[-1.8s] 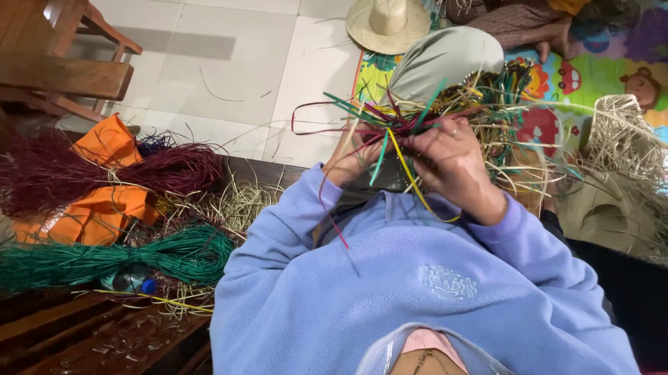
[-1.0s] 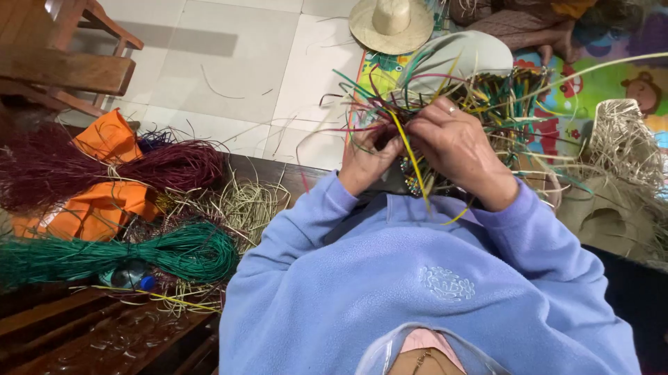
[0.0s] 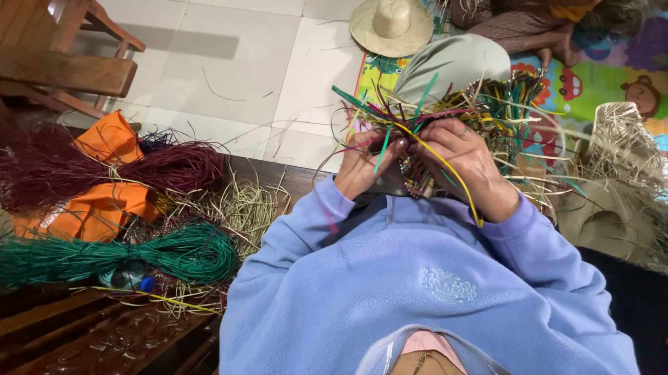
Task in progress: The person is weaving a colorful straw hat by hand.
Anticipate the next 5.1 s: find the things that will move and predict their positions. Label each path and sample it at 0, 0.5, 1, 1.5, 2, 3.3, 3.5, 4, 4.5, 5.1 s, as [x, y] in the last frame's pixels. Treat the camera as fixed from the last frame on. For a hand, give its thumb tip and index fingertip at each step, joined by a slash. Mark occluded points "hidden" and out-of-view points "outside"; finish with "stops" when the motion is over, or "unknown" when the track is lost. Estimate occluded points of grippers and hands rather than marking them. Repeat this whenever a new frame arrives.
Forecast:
colorful woven straw piece with loose strands: [449, 120] [456, 119] [460, 117] [460, 119] [457, 119] [454, 118] [454, 121] [451, 130] [452, 129] [447, 134]
left hand: [402, 146]/[403, 145] [408, 149]/[405, 139] [404, 147]/[401, 139] [409, 152]/[405, 137] [406, 148]/[401, 141] [409, 145]/[409, 130] [400, 138]/[406, 130] [397, 153]/[400, 140] [388, 144]/[386, 133] [392, 157]/[394, 144]
right hand: [422, 160]/[411, 147] [424, 145]/[417, 134] [422, 151]/[415, 136] [424, 150]/[422, 143] [426, 142]/[428, 140] [429, 148]/[429, 134] [414, 161]/[413, 149] [391, 201]/[379, 188] [394, 206]/[384, 196] [405, 214]/[406, 207]

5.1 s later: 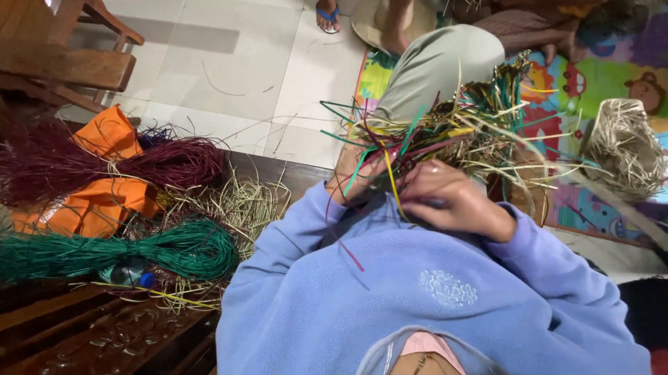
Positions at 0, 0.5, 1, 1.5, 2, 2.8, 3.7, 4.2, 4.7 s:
colorful woven straw piece with loose strands: [449, 133] [447, 124] [446, 125] [449, 127] [446, 126] [445, 128] [453, 128] [457, 127] [460, 122]
left hand: [393, 157]/[395, 143] [398, 162]/[394, 148] [400, 166]/[400, 154] [394, 164]/[390, 162] [396, 151]/[401, 144] [393, 150]/[390, 130] [391, 154]/[400, 132] [403, 153]/[403, 143] [400, 151]/[398, 149]
right hand: [405, 214]/[406, 207] [408, 162]/[396, 147] [405, 169]/[398, 152] [409, 165]/[390, 150] [423, 172]/[414, 159] [430, 204]/[426, 206] [420, 171]/[411, 160] [419, 170]/[423, 161] [420, 167]/[421, 146]

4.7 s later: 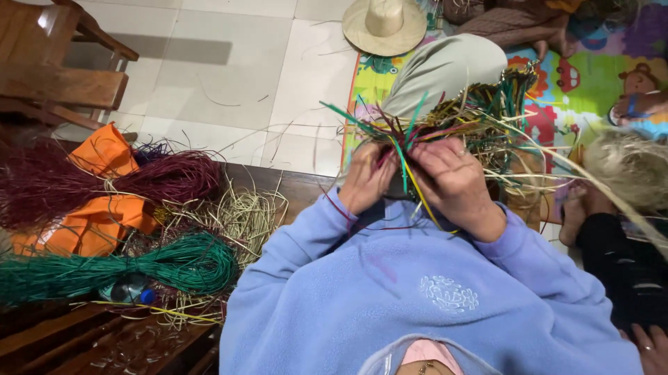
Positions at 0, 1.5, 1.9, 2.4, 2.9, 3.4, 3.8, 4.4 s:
left hand: [394, 156]/[392, 154] [398, 156]/[398, 147] [394, 156]/[395, 143] [391, 152]/[395, 142] [389, 152]/[395, 138] [397, 147]/[399, 141] [393, 152]/[393, 142] [394, 154]/[391, 142]
right hand: [413, 171]/[413, 150] [446, 132]/[453, 130] [420, 172]/[424, 161] [412, 168]/[401, 156] [410, 167]/[400, 154] [407, 149]/[409, 134] [406, 148]/[407, 135] [403, 153]/[402, 138]

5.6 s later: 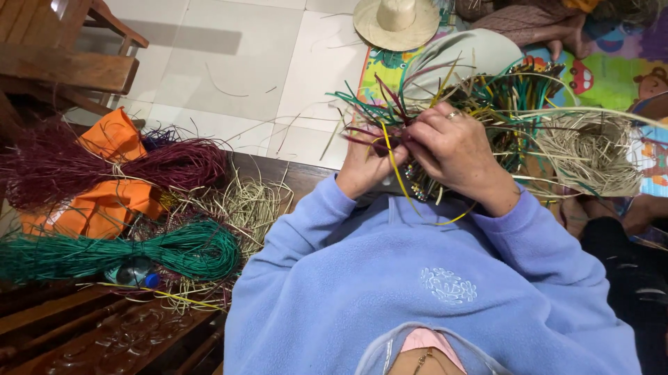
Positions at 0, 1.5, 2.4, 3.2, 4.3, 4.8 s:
left hand: [404, 148]/[402, 138] [408, 146]/[407, 136] [415, 151]/[415, 145] [402, 153]/[401, 147] [397, 146]/[395, 139] [389, 150]/[396, 135]
right hand: [411, 149]/[411, 134] [426, 145]/[420, 136] [414, 137]/[414, 128] [451, 219]/[447, 215] [386, 191]/[376, 173] [409, 184]/[400, 170]

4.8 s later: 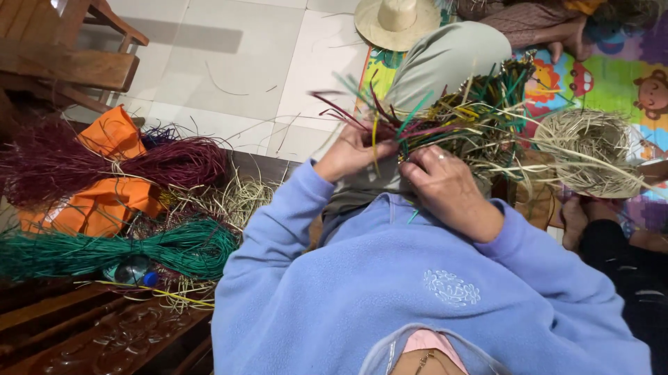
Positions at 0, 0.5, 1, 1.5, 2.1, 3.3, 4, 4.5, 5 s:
colorful woven straw piece with loose strands: [449, 127] [453, 140] [456, 137] [459, 129] [457, 125] [453, 129] stops
left hand: [392, 149]/[399, 135] [398, 166]/[400, 154] [405, 168]/[407, 161] [404, 165]/[403, 161] [402, 151]/[410, 148] [397, 156]/[396, 150] [388, 148]/[398, 139] [395, 150]/[404, 138] [400, 157]/[402, 144]
right hand: [412, 183]/[403, 170] [422, 184]/[418, 173] [415, 170]/[409, 152] [408, 163]/[406, 148] [421, 167]/[424, 153] [409, 173]/[408, 158] [411, 170]/[409, 161] [412, 171]/[409, 160] [417, 165]/[417, 145]

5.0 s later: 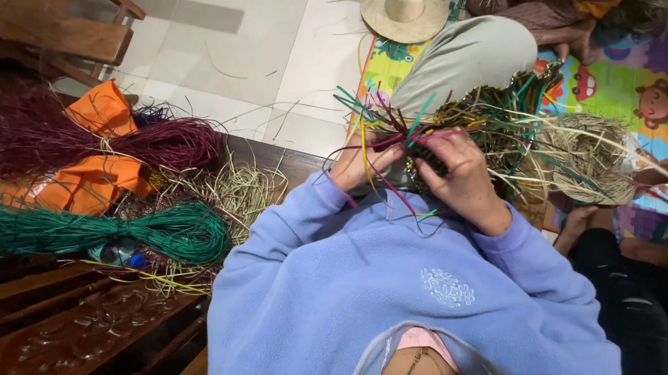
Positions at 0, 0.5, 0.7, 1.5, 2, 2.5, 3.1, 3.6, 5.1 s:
right hand: [419, 161]/[421, 141] [415, 163]/[414, 149] [422, 146]/[426, 136] [438, 158]/[441, 147] [422, 160]/[408, 147] [421, 145]/[416, 135] [410, 158]/[411, 143] [427, 161]/[417, 150] [420, 144]/[415, 133]

